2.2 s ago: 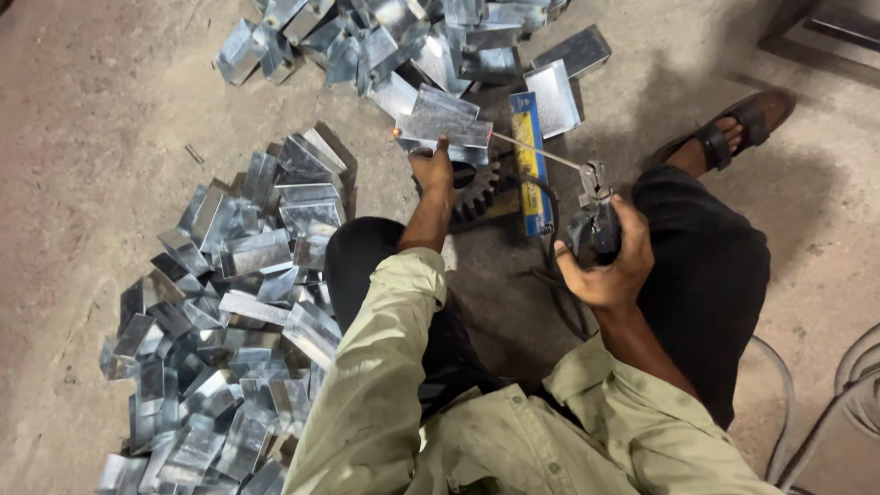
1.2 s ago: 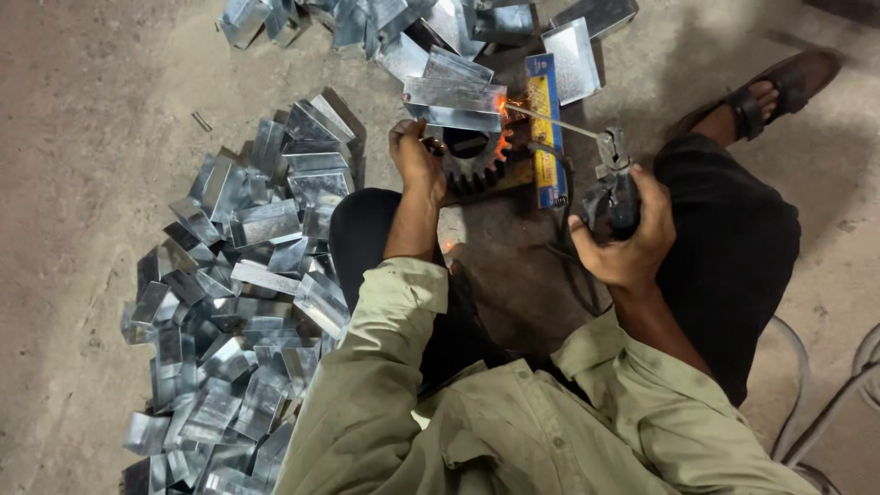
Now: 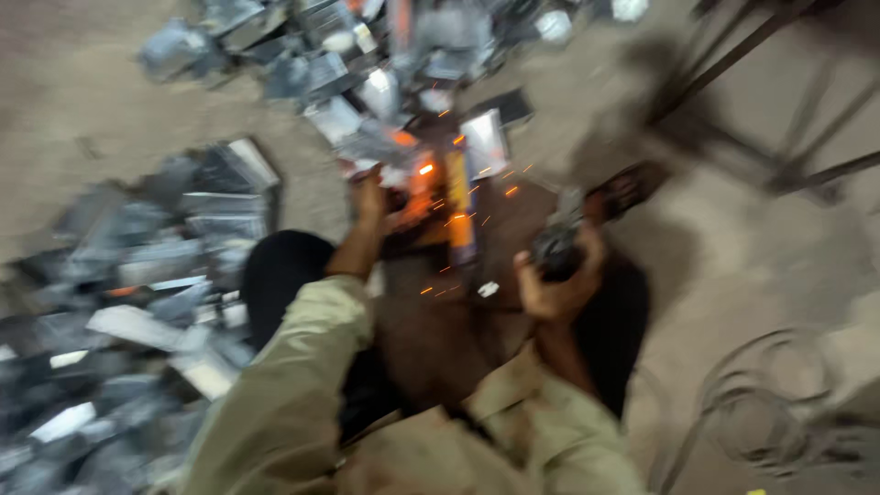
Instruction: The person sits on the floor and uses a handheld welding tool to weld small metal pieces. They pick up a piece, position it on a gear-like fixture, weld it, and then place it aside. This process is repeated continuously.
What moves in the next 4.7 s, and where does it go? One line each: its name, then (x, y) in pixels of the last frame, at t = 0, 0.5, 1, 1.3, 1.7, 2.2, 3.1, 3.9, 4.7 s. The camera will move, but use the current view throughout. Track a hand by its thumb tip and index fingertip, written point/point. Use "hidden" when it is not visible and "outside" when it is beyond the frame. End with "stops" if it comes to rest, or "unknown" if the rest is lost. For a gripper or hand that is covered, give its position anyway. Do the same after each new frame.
welding electrode holder with rod: (560, 241) (574, 257) (583, 247) (574, 259) (558, 253) (555, 264) (539, 277) stops
galvanized metal channel piece: (382, 154) (369, 47) hidden hidden hidden hidden hidden hidden hidden
galvanized metal channel piece: (269, 351) (269, 351) (269, 351) (269, 351) (263, 402) (257, 295) (423, 198) stops
left hand: (382, 166)/(385, 174) (359, 71)/(345, 62) (279, 332)/(271, 322) (294, 422)/(279, 426) (313, 381)/(271, 390) (268, 327)/(259, 313) (414, 223)/(416, 183) (392, 158)/(381, 147) (381, 152)/(376, 147)
right hand: (524, 256)/(585, 227) (540, 271)/(596, 239) (552, 268)/(605, 236) (551, 264)/(599, 243) (537, 280)/(576, 246) (526, 277)/(579, 252) (508, 293)/(557, 262) (508, 290)/(554, 257) (512, 289)/(555, 254)

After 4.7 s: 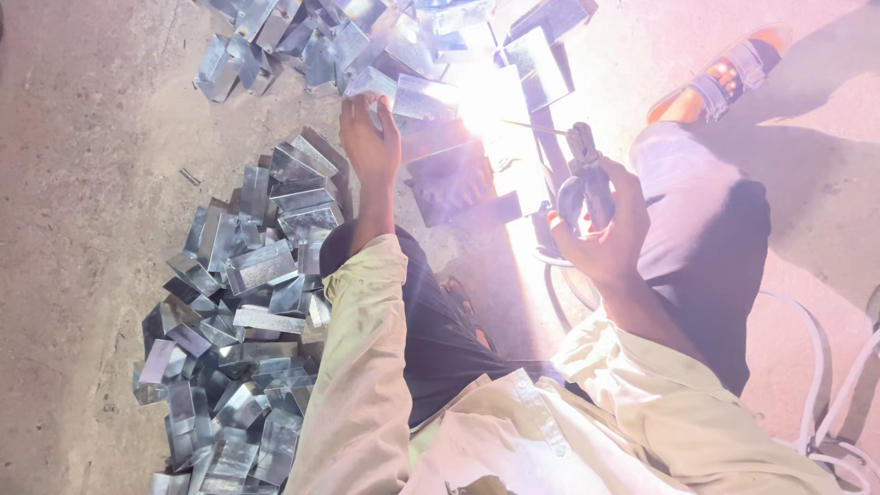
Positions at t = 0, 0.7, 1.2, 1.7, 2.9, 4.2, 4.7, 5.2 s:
welding electrode holder with rod: (584, 186) (605, 187) (604, 189) (597, 189) (612, 189) (584, 195) (583, 190) (580, 187)
galvanized metal channel piece: (440, 136) (440, 136) (456, 138) (452, 141) (448, 128) (429, 128) stops
left hand: (383, 100)/(377, 96) (384, 101)/(380, 93) (454, 125)/(426, 90) (404, 96)/(393, 84) (448, 159)/(431, 125) (423, 132)/(433, 146) (349, 145)/(363, 152) (359, 143)/(372, 153)
right hand: (555, 214)/(598, 161) (568, 214)/(631, 169) (565, 214)/(625, 166) (561, 219)/(617, 169) (571, 215)/(635, 169) (551, 223)/(601, 174) (552, 218)/(603, 170) (548, 217)/(595, 163)

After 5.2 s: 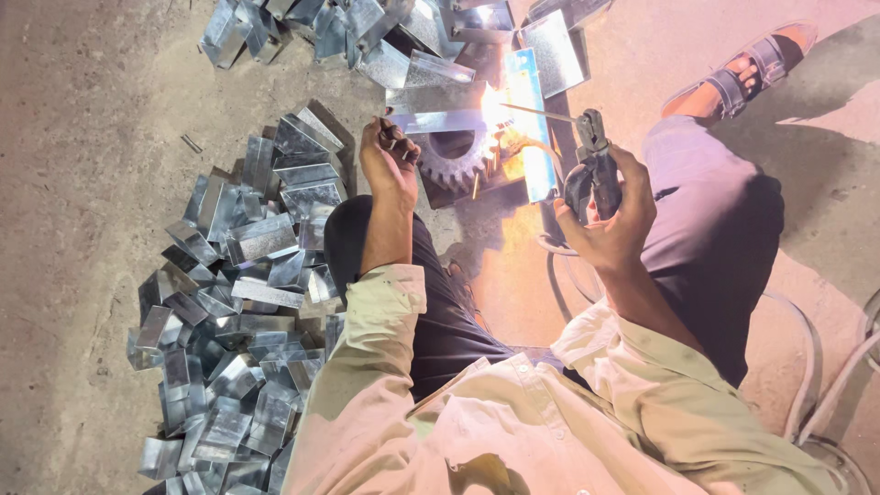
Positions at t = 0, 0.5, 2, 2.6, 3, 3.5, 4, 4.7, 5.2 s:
welding electrode holder with rod: (593, 172) (596, 170) (616, 161) (608, 176) (596, 174) (599, 168) (590, 167) (608, 156) (605, 158)
galvanized metal channel piece: (436, 109) (436, 109) (458, 138) (453, 123) (459, 121) (453, 117) (453, 117) (453, 117) (455, 124)
left hand: (372, 122)/(384, 132) (375, 118)/(385, 128) (445, 123)/(448, 109) (442, 117)/(451, 104) (452, 119)/(457, 108) (401, 105)/(407, 82) (390, 108)/(399, 85) (379, 92)/(378, 70) (456, 144)/(443, 113)
right hand: (558, 201)/(609, 148) (563, 199)/(612, 150) (579, 189)/(642, 139) (570, 199)/(631, 150) (562, 199)/(617, 150) (561, 193)/(618, 145) (558, 192)/(608, 141) (565, 183)/(627, 135) (566, 184)/(631, 137)

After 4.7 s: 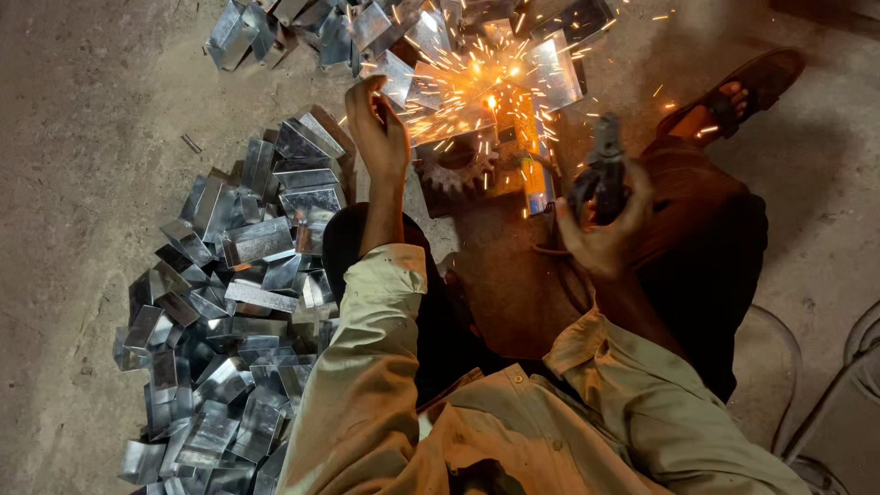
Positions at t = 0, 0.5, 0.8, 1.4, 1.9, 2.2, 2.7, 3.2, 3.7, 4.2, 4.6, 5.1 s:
welding electrode holder with rod: (604, 176) (601, 178) (605, 180) (586, 188) (598, 182) (593, 182) (591, 183) (612, 176) (627, 189) (630, 187) (616, 172) (585, 187)
galvanized metal channel piece: (450, 127) (455, 134) (447, 117) (443, 117) (444, 116) (444, 115) (447, 116) (444, 115) (430, 120) hidden hidden hidden
galvanized metal channel piece: hidden hidden hidden hidden hidden hidden hidden hidden hidden hidden (358, 343) (355, 374)
left hand: (381, 98)/(382, 77) (454, 153)/(444, 123) (437, 112)/(431, 109) (426, 106)/(433, 123) (398, 103)/(409, 128) (391, 108)/(404, 126) (396, 110)/(410, 129) (400, 114)/(407, 137) (432, 105)/(436, 107) (322, 41)/(306, 17) (361, 373)/(331, 379) (365, 392)/(358, 395)
right hand: (561, 200)/(624, 157) (561, 201)/(627, 159) (566, 203)/(629, 160) (559, 210)/(609, 161) (561, 210)/(610, 164) (561, 208)/(617, 163) (559, 209)/(611, 161) (575, 203)/(630, 161) (586, 206)/(655, 167) (591, 207)/(653, 165) (592, 196)/(634, 165) (568, 207)/(601, 175)

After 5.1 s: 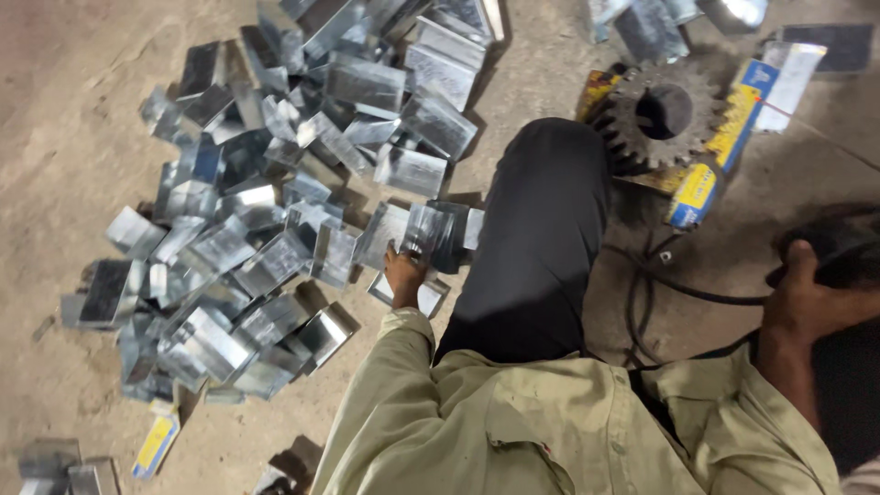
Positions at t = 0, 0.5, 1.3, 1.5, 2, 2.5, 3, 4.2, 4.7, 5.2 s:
welding electrode holder with rod: (839, 254) outside outside (873, 286) outside outside outside outside outside outside
galvanized metal channel piece: (426, 234) (436, 181) (727, 116) (733, 118) (755, 114) (777, 120) stops
left hand: (424, 254)/(415, 252) (455, 206)/(444, 196) (674, 131)/(728, 90) (677, 134)/(733, 95) (716, 113)/(777, 57) (753, 49)/(786, 10) (755, 49)/(786, 15) (765, 37)/(798, 6) stops
right hand: (797, 258)/(870, 257) (833, 279)/outside (816, 279)/outside (805, 276)/outside (817, 274)/outside (818, 270)/outside (828, 272)/outside (826, 271)/outside (814, 274)/outside (821, 271)/outside

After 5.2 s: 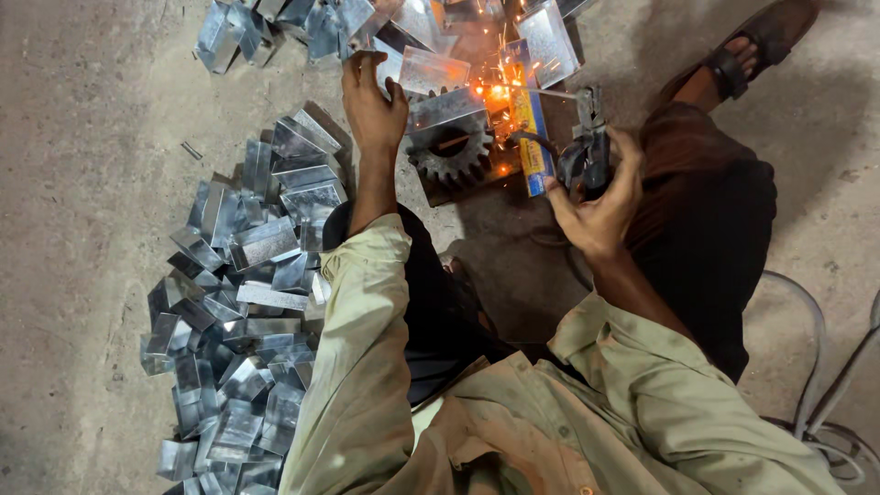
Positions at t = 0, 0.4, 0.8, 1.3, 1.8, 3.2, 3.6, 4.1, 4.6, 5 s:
welding electrode holder with rod: (587, 148) (586, 148) (590, 150) (582, 149) (585, 152) (591, 166) (585, 169) (563, 180) (557, 173) (558, 174)
galvanized metal channel piece: (447, 109) (447, 109) (447, 109) (447, 109) (447, 109) (443, 121) (431, 110) (421, 120) stops
left hand: (388, 81)/(381, 55) (390, 82)/(382, 56) (387, 86)/(381, 58) (391, 84)/(383, 58) (396, 85)/(389, 59) (449, 133)/(426, 82) (424, 107)/(414, 106) (422, 120)/(410, 120) (388, 125)/(380, 125) (370, 128)/(363, 127)
right hand: (549, 176)/(610, 129) (548, 177)/(608, 128) (555, 177)/(602, 134) (544, 179)/(604, 132) (548, 182)/(607, 134) (550, 191)/(616, 149) (544, 197)/(609, 153) (535, 205)/(585, 158) stops

